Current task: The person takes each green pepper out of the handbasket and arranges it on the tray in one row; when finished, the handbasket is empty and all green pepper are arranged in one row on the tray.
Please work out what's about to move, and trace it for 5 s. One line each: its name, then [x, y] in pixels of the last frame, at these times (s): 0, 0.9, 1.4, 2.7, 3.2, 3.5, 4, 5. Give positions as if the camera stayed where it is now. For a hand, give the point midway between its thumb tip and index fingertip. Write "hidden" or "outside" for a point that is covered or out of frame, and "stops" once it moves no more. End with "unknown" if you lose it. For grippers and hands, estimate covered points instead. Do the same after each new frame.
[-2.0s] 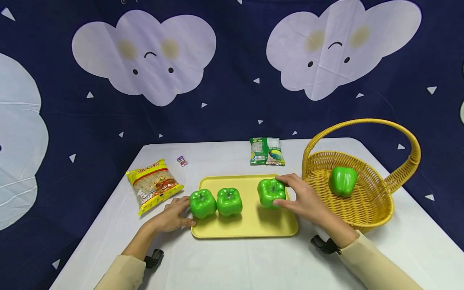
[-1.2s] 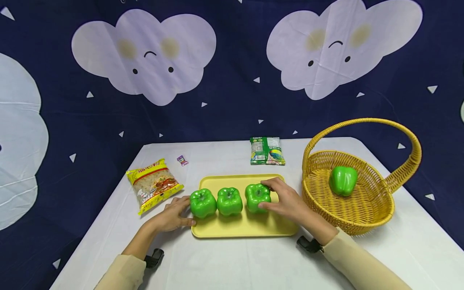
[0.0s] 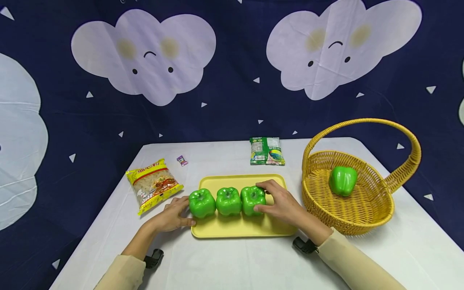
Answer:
right hand: [256, 197] [268, 188] [288, 178] [332, 159] [336, 159] [337, 159] [336, 163] [336, 172]

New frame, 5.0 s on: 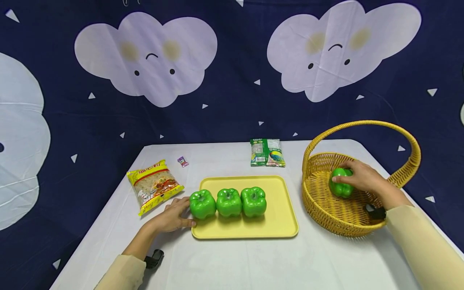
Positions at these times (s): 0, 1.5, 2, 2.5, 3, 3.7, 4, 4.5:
green bell pepper: [342, 183] [339, 188] [339, 187] [337, 181] [335, 173] [330, 173] [325, 174] [311, 180]
right hand: [336, 173] [329, 175] [333, 179] [332, 172] [335, 167] [334, 170] [328, 173] [316, 180]

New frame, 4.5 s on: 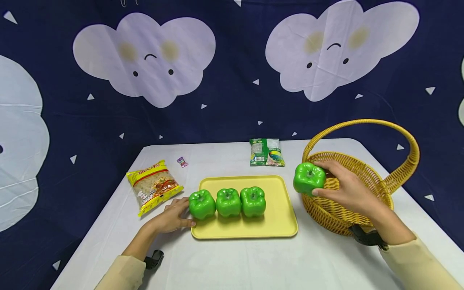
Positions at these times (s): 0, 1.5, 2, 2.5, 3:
green bell pepper: [310, 180] [279, 197] [278, 199] [278, 199] hidden
right hand: [315, 179] [284, 195] stops

